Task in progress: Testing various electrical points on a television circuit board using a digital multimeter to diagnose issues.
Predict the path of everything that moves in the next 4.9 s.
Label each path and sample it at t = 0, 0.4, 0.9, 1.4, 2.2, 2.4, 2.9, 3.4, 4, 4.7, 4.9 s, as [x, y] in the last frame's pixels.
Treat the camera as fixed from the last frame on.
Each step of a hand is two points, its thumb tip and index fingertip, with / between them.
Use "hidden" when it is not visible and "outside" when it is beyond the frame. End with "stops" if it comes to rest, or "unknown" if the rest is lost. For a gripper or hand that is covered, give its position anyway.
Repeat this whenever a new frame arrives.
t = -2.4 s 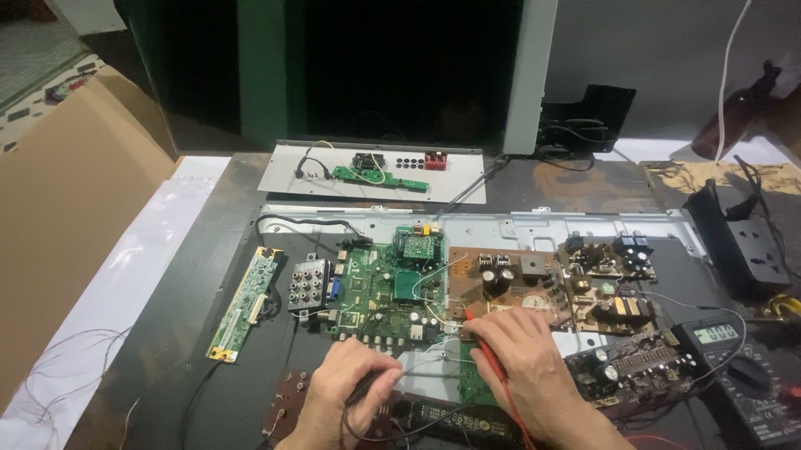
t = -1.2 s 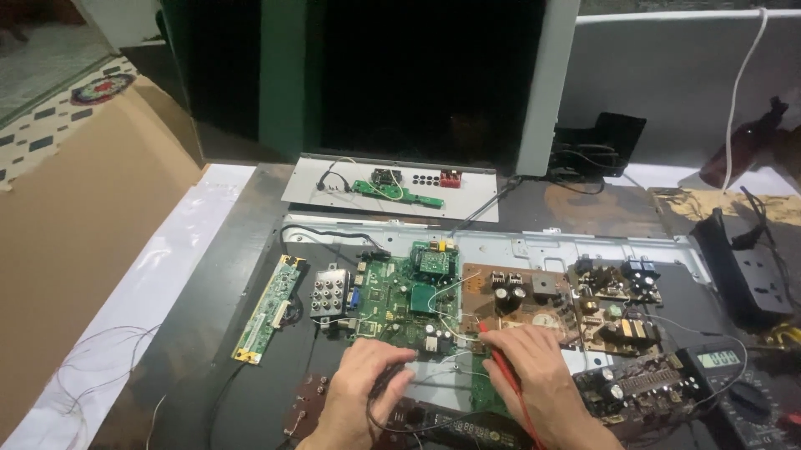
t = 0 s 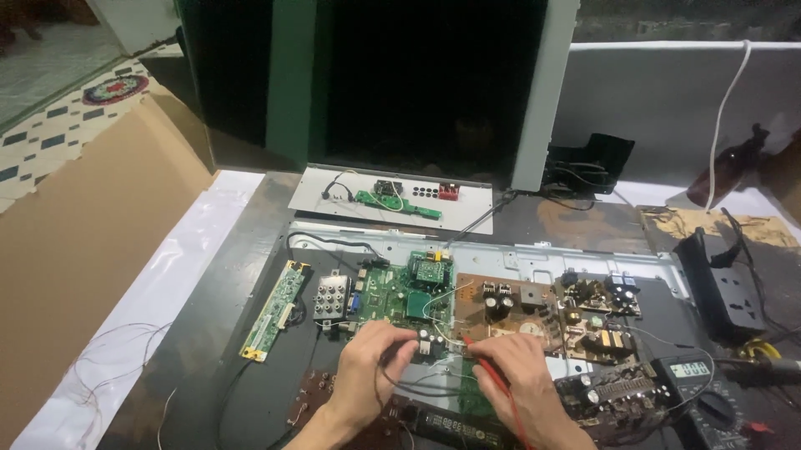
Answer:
black multimeter probe: [390, 352] [383, 349] [400, 353] [408, 354] stops
left hand: [414, 344]/[415, 338] [405, 341]/[412, 333] [417, 353]/[419, 338] [425, 354]/[425, 339] [429, 349]/[431, 342] [428, 348]/[429, 340] [432, 349]/[431, 345] [421, 347]/[425, 349] stops

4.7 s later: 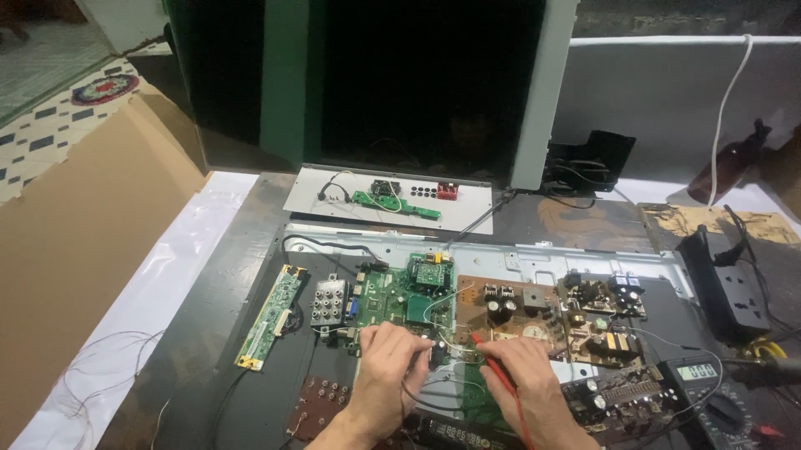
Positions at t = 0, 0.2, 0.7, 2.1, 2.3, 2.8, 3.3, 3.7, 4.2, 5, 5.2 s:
left hand: [425, 351]/[430, 351] [423, 351]/[428, 353] [423, 352]/[427, 351] [424, 352]/[427, 352] [424, 351]/[428, 351] [425, 352]/[427, 353] [425, 352]/[429, 351] [410, 353]/[414, 357] [413, 347]/[417, 352] stops

